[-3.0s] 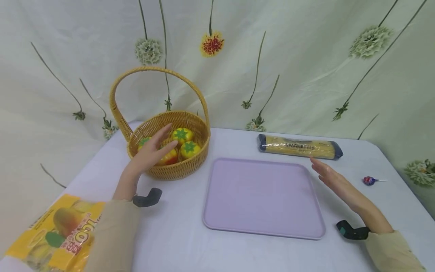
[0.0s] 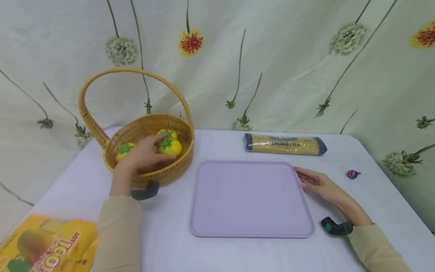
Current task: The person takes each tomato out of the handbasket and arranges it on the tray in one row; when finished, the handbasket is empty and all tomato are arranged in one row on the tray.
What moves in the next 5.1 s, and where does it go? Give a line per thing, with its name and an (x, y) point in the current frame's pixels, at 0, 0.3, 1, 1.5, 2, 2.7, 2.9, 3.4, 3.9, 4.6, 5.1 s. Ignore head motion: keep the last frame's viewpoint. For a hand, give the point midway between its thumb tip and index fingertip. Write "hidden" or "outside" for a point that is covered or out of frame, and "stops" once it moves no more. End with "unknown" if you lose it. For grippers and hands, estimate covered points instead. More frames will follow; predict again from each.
yellow-red tomato: (169, 147) (170, 142) (217, 145) (271, 166) (283, 169) stops
left hand: (165, 145) (165, 140) (210, 141) (264, 162) (277, 166) (280, 165) (276, 161) (235, 135) (169, 131) (141, 149) (143, 155)

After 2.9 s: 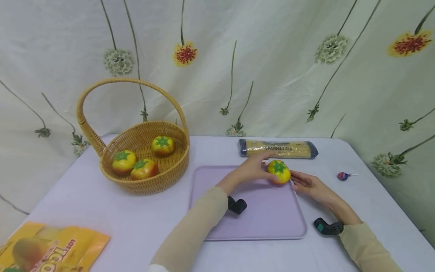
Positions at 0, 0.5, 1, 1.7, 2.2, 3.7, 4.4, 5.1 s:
yellow-red tomato: (144, 170) (144, 170) (144, 170) (144, 170) (145, 168) (204, 145) (254, 167) (257, 169)
left hand: (269, 165) (229, 139) (164, 137) (137, 155) (140, 160) (203, 142) (249, 162) (209, 137)

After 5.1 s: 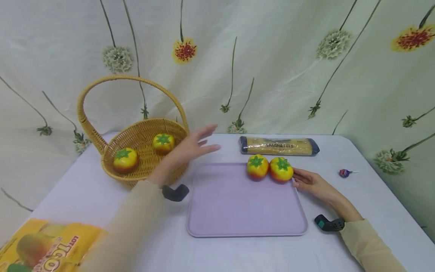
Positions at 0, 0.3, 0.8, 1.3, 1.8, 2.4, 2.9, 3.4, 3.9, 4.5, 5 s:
yellow-red tomato: (126, 160) (126, 160) (126, 160) (126, 160) (126, 160) (127, 159) (129, 158) (131, 156) (133, 156) (136, 156) (138, 156)
left hand: (209, 135) (151, 125) (109, 132) (112, 139) (118, 144) (126, 152) (129, 151) (132, 148) (134, 148) stops

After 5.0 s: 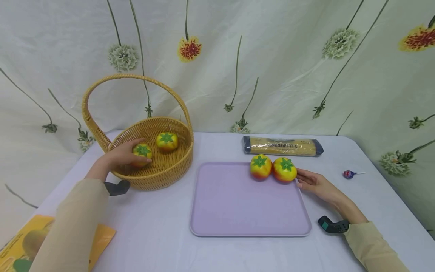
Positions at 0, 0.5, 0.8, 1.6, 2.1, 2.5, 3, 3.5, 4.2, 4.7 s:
yellow-red tomato: (141, 155) (130, 139) (140, 128) (237, 161) (238, 165) stops
left hand: (141, 149) (129, 131) (141, 122) (234, 156) (234, 159) (232, 159) (188, 133) (151, 115) (156, 128) (163, 133)

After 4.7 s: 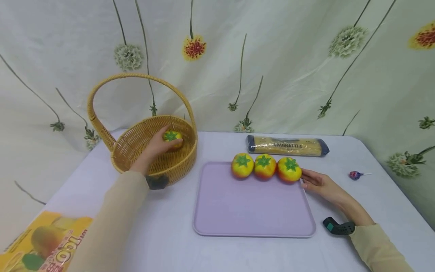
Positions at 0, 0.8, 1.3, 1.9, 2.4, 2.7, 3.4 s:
yellow-red tomato: (172, 140) (173, 142) (172, 143) (170, 131) (208, 137) (217, 157) (217, 166)
left hand: (167, 132) (167, 138) (167, 139) (163, 124) (200, 133) (212, 154) (214, 163)

